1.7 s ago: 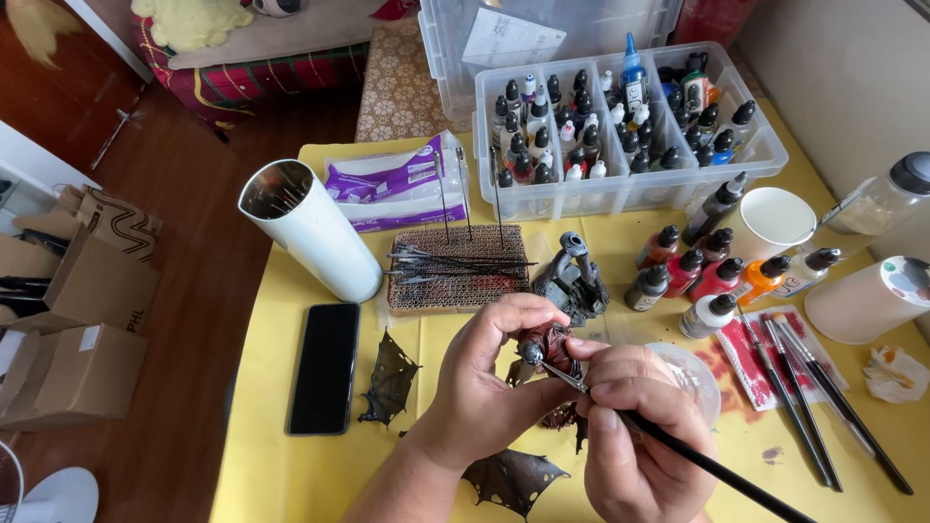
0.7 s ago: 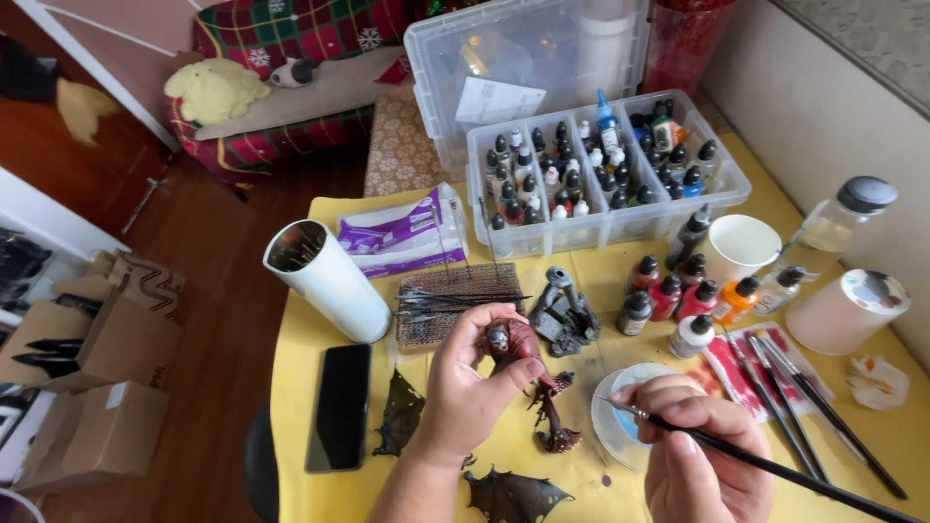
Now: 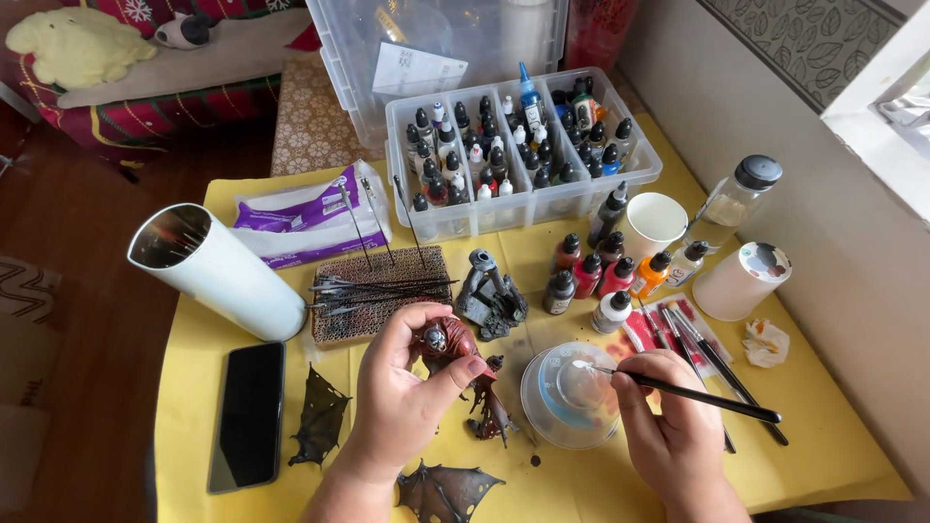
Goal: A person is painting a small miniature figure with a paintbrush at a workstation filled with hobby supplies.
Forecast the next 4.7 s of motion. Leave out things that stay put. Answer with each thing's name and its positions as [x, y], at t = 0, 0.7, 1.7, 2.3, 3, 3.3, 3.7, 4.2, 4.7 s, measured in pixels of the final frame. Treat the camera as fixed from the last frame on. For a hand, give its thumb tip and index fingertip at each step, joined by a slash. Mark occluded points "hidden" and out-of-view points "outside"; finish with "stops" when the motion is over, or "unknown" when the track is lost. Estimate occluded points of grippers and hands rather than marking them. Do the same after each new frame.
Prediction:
long black fine-tipped paintbrush: [680, 391] [587, 420] [536, 426] [541, 421] [540, 423] [547, 420] stops
left hand: [479, 360]/[453, 322] [488, 368]/[453, 321] [481, 365]/[438, 333] stops
right hand: [622, 377]/[624, 371] [542, 409]/[545, 396] [495, 400]/[501, 397] [503, 387]/[502, 391] [494, 394]/[499, 392] [505, 381]/[503, 386] stops

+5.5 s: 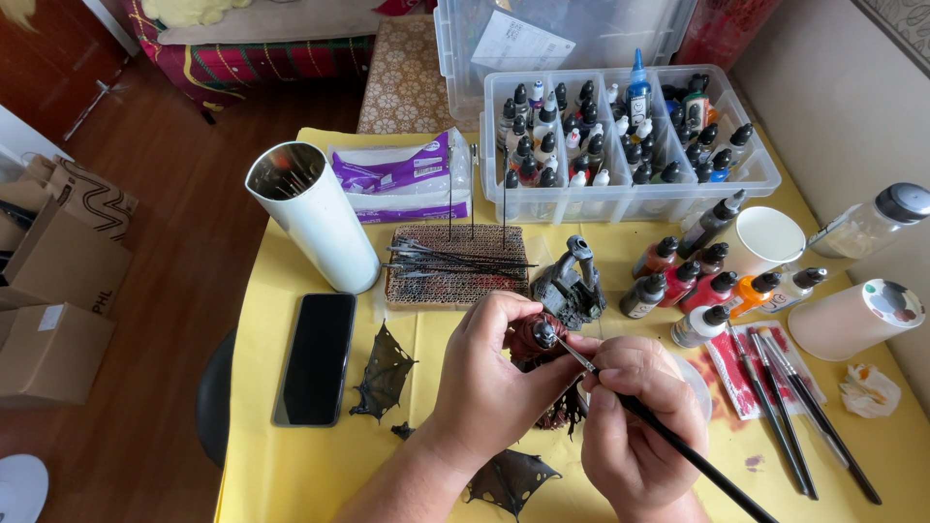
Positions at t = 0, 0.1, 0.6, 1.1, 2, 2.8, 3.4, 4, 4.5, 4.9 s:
red and black miniature figure: [536, 344] [537, 344] [536, 344] [537, 344] [536, 343] [559, 339] stops
left hand: [582, 356]/[534, 316] [582, 356]/[534, 316] [579, 352]/[531, 315] [577, 354]/[531, 315] [572, 353]/[531, 315] [587, 368]/[566, 311] stops
right hand: [609, 381]/[612, 383] [616, 384]/[617, 388] [608, 381]/[610, 384] [600, 383]/[603, 383] [600, 383]/[604, 386] [625, 401]/[622, 395] [603, 385]/[609, 384] stops

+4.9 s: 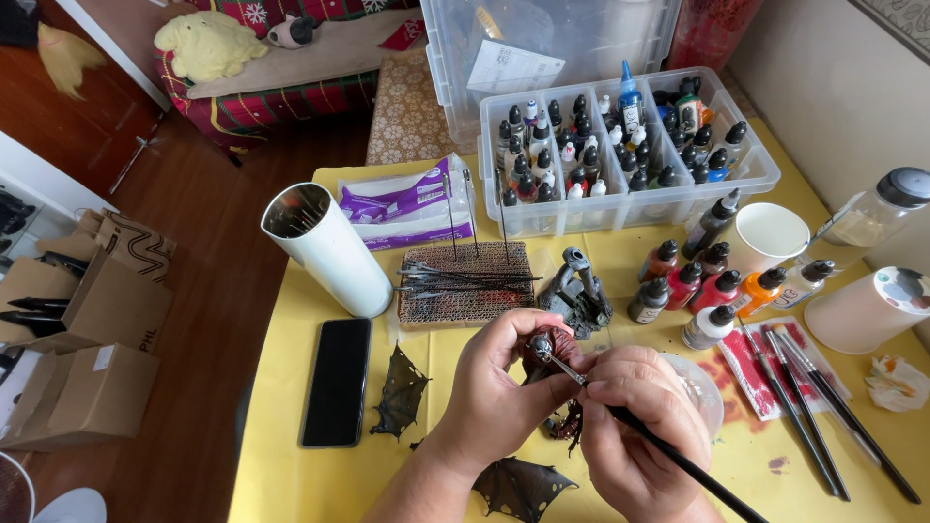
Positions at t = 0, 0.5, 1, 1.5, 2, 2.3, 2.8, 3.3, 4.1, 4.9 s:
red and black miniature figure: [559, 352] [560, 352] [560, 352] [560, 352] [543, 351] stops
left hand: [584, 377]/[562, 324] [585, 379]/[561, 324] [586, 379]/[562, 324] [584, 376]/[561, 325] [583, 365]/[547, 326] stops

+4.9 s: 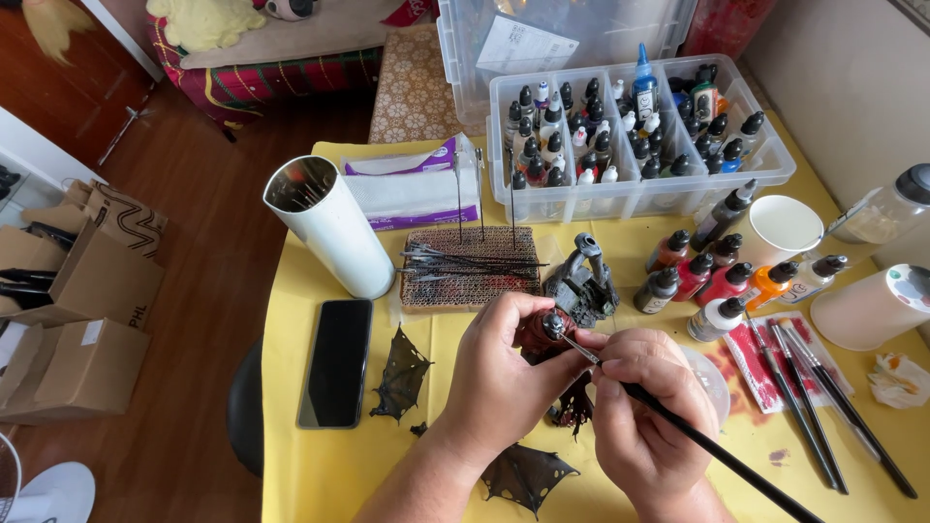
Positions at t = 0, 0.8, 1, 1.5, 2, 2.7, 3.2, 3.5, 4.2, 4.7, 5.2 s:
long black fine-tipped paintbrush: [687, 429] [687, 429] [687, 430] [682, 430] [679, 430] [686, 430] [686, 431] [688, 431] [706, 438] [685, 432] [684, 431]
left hand: [592, 350]/[554, 317] [589, 349]/[556, 320] [588, 348]/[553, 320] [590, 349]/[553, 319] [572, 349]/[541, 312] [571, 349]/[543, 314] [575, 349]/[543, 314] [577, 347]/[542, 308] [589, 354]/[561, 303] [585, 345]/[553, 305] [584, 346]/[555, 307]

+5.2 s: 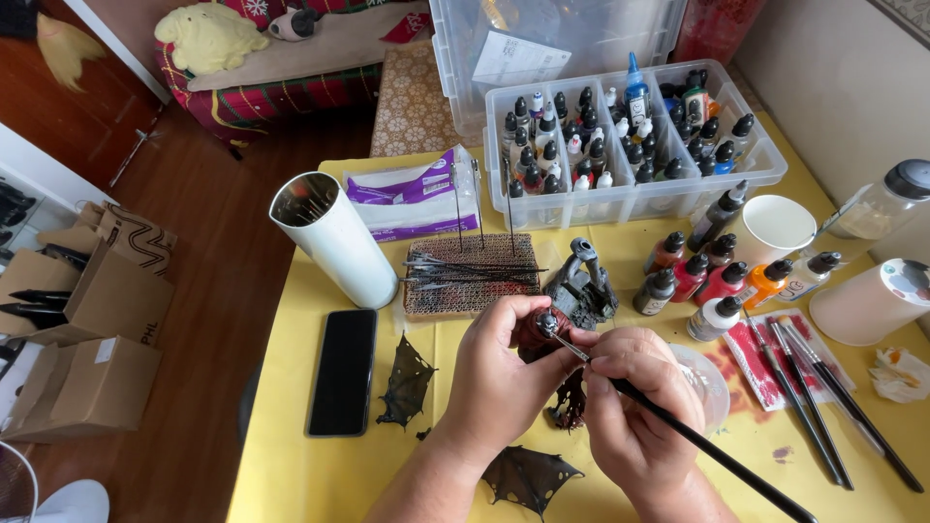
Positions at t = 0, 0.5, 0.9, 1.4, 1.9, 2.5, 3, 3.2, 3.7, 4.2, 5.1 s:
red and black miniature figure: [545, 338] [545, 339] [554, 339] [567, 338] stops
long black fine-tipped paintbrush: [680, 427] [677, 429] [709, 429] [674, 429] [668, 437] stops
left hand: [582, 348]/[553, 311] [584, 348]/[552, 309] [585, 356]/[566, 308] [589, 367]/[578, 313] stops
right hand: [599, 368]/[604, 372] [597, 367]/[597, 370] [622, 373]/[622, 374] [608, 377]/[611, 382] [601, 383]/[602, 386] stops

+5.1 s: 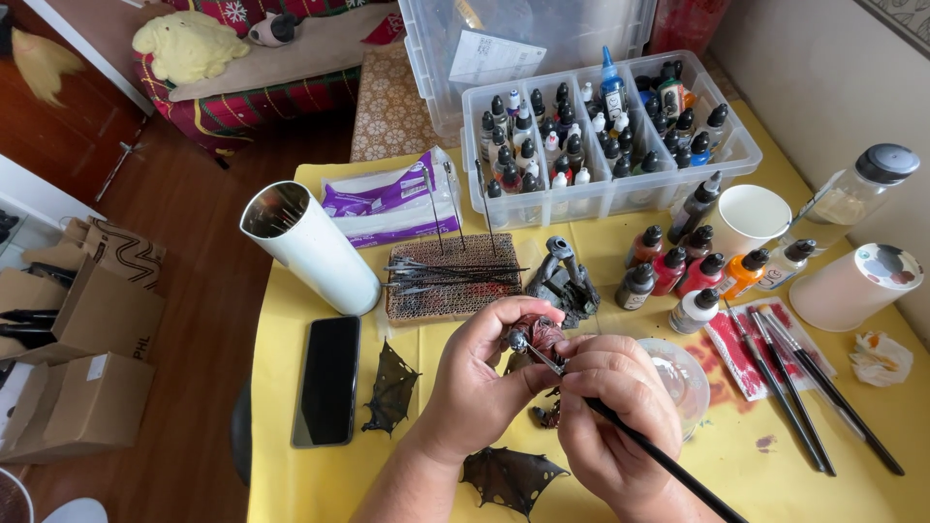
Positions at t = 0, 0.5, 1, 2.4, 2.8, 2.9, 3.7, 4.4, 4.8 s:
red and black miniature figure: [543, 341] [544, 342] [541, 341] [498, 317] [470, 304] [468, 303] [456, 298] [456, 289] [463, 297]
long black fine-tipped paintbrush: [634, 434] [631, 435] [625, 436] [667, 414] [657, 401] [656, 399] [664, 420] [626, 439] [646, 426]
left hand: [565, 368]/[551, 313] [564, 369]/[555, 316] [563, 369]/[553, 314] [525, 327]/[506, 285] [502, 312]/[474, 270] [499, 309]/[463, 271] [479, 306]/[461, 259] [469, 296]/[449, 251] [477, 302]/[457, 261]
right hand: [571, 382]/[572, 385] [575, 384]/[575, 391] [568, 385]/[566, 390] [612, 377]/[615, 375] [606, 370]/[610, 366] [604, 366]/[607, 364] [595, 371]/[598, 377] [558, 392]/[552, 394] [569, 380]/[572, 379]

